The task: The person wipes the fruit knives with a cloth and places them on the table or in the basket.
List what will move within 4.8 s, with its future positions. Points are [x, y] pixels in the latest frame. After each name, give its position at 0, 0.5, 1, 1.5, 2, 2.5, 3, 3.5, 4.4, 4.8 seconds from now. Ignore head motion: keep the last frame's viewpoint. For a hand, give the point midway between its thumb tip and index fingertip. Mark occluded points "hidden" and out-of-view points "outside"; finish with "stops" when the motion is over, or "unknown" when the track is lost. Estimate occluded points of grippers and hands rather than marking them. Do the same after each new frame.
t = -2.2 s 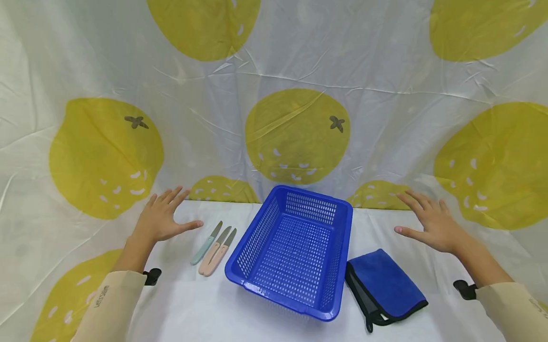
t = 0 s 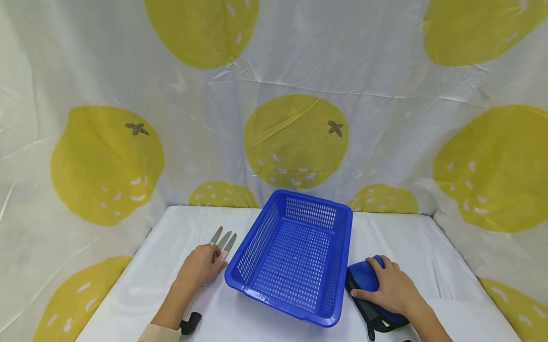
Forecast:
pink-handled fruit knife: [224, 254] [226, 252] [222, 246] [223, 240] [229, 231] [237, 225] [251, 221] [275, 225] [274, 237] [281, 234]
blue and black cloth: [374, 289] [373, 288] [373, 290] [371, 292] [368, 291] [371, 263] [359, 239] [322, 235] [296, 246] [304, 242]
left hand: [217, 261] [218, 260] [216, 249] [217, 241] [223, 234] [230, 228] [246, 224] [268, 229] [274, 239] [275, 239]
right hand: [356, 277] [355, 278] [358, 278] [359, 278] [351, 283] [364, 257] [358, 233] [319, 226] [290, 241] [300, 234]

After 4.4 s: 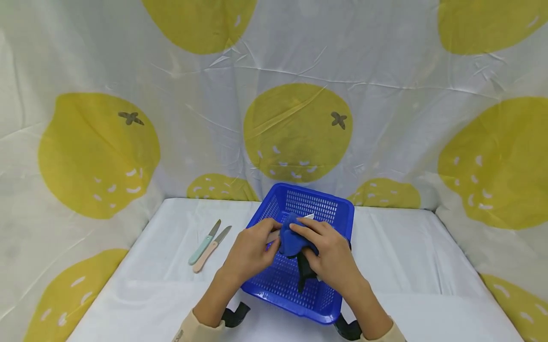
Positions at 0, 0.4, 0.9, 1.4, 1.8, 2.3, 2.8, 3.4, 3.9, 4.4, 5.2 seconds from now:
pink-handled fruit knife: [275, 235] [282, 231] [281, 229] [281, 226] [273, 234] [275, 234] [283, 230] [282, 226] [284, 229] [275, 235] [285, 230]
blue and black cloth: [297, 244] [306, 240] [323, 229] [331, 220] [296, 242] [297, 241] [308, 236] [333, 219] [312, 233] [297, 241] [318, 230]
right hand: [290, 237] [301, 231] [319, 222] [329, 214] [292, 235] [293, 235] [304, 228] [332, 214] [309, 226] [294, 236] [316, 223]

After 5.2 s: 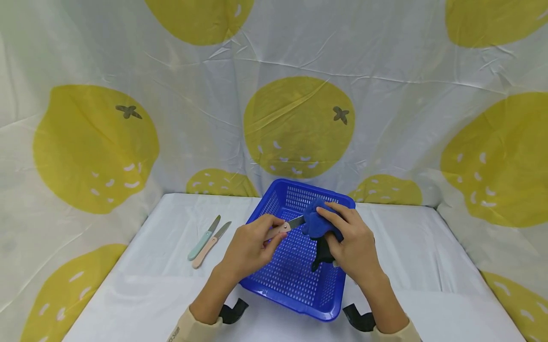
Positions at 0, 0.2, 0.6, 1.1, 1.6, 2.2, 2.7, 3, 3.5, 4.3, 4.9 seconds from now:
pink-handled fruit knife: [285, 227] [285, 226] [285, 224] [282, 225] [274, 231] [285, 226] [285, 224] [284, 224] [283, 226] [278, 232] [286, 227]
blue and black cloth: [319, 227] [328, 221] [338, 216] [306, 234] [297, 238] [316, 229] [335, 217] [334, 216] [308, 232] [299, 237] [328, 222]
right hand: [317, 220] [327, 215] [337, 211] [303, 228] [294, 233] [312, 223] [334, 212] [334, 213] [306, 227] [299, 231] [328, 216]

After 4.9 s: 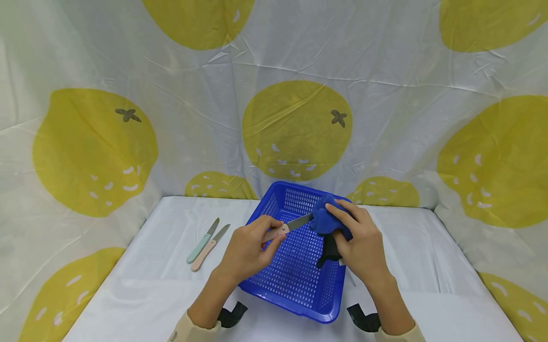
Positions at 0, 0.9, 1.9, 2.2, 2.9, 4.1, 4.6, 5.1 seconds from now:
pink-handled fruit knife: [284, 229] [278, 220] [278, 227] [271, 232] [277, 231] [281, 227] [270, 233] [274, 231]
blue and black cloth: [326, 223] [343, 216] [304, 237] [295, 242] [298, 239] [314, 232] [292, 242] [297, 239]
right hand: [326, 218] [342, 211] [301, 232] [292, 237] [297, 233] [312, 227] [289, 238] [295, 234]

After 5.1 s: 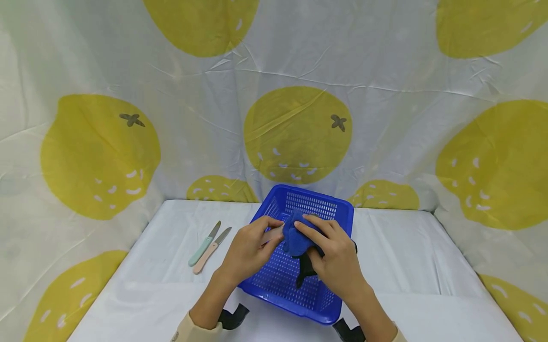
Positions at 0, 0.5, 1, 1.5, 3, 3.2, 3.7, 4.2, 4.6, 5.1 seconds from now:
blue and black cloth: [299, 239] [314, 232] [330, 221] [310, 232] [316, 228] [324, 223] [315, 228] [294, 240] [297, 240] [308, 232]
right hand: [297, 235] [313, 226] [329, 217] [309, 227] [315, 223] [323, 219] [315, 224] [292, 236] [294, 234] [308, 226]

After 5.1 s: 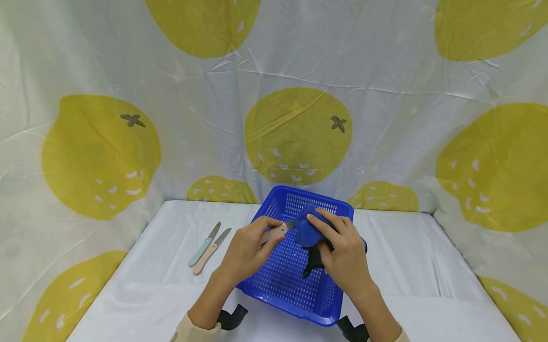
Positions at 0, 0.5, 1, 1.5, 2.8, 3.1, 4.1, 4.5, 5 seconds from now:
pink-handled fruit knife: [283, 228] [282, 228] [282, 227] [272, 234] [279, 227] [275, 225] [273, 234] [271, 239] [267, 259]
blue and black cloth: [309, 234] [331, 220] [312, 231] [294, 242] [331, 221] [339, 220] [348, 219] stops
left hand: [277, 232] [276, 233] [276, 232] [275, 233] [271, 231] [268, 229] [265, 237] stops
right hand: [309, 228] [330, 217] [311, 227] [293, 237] [332, 216] [338, 214] [347, 212] stops

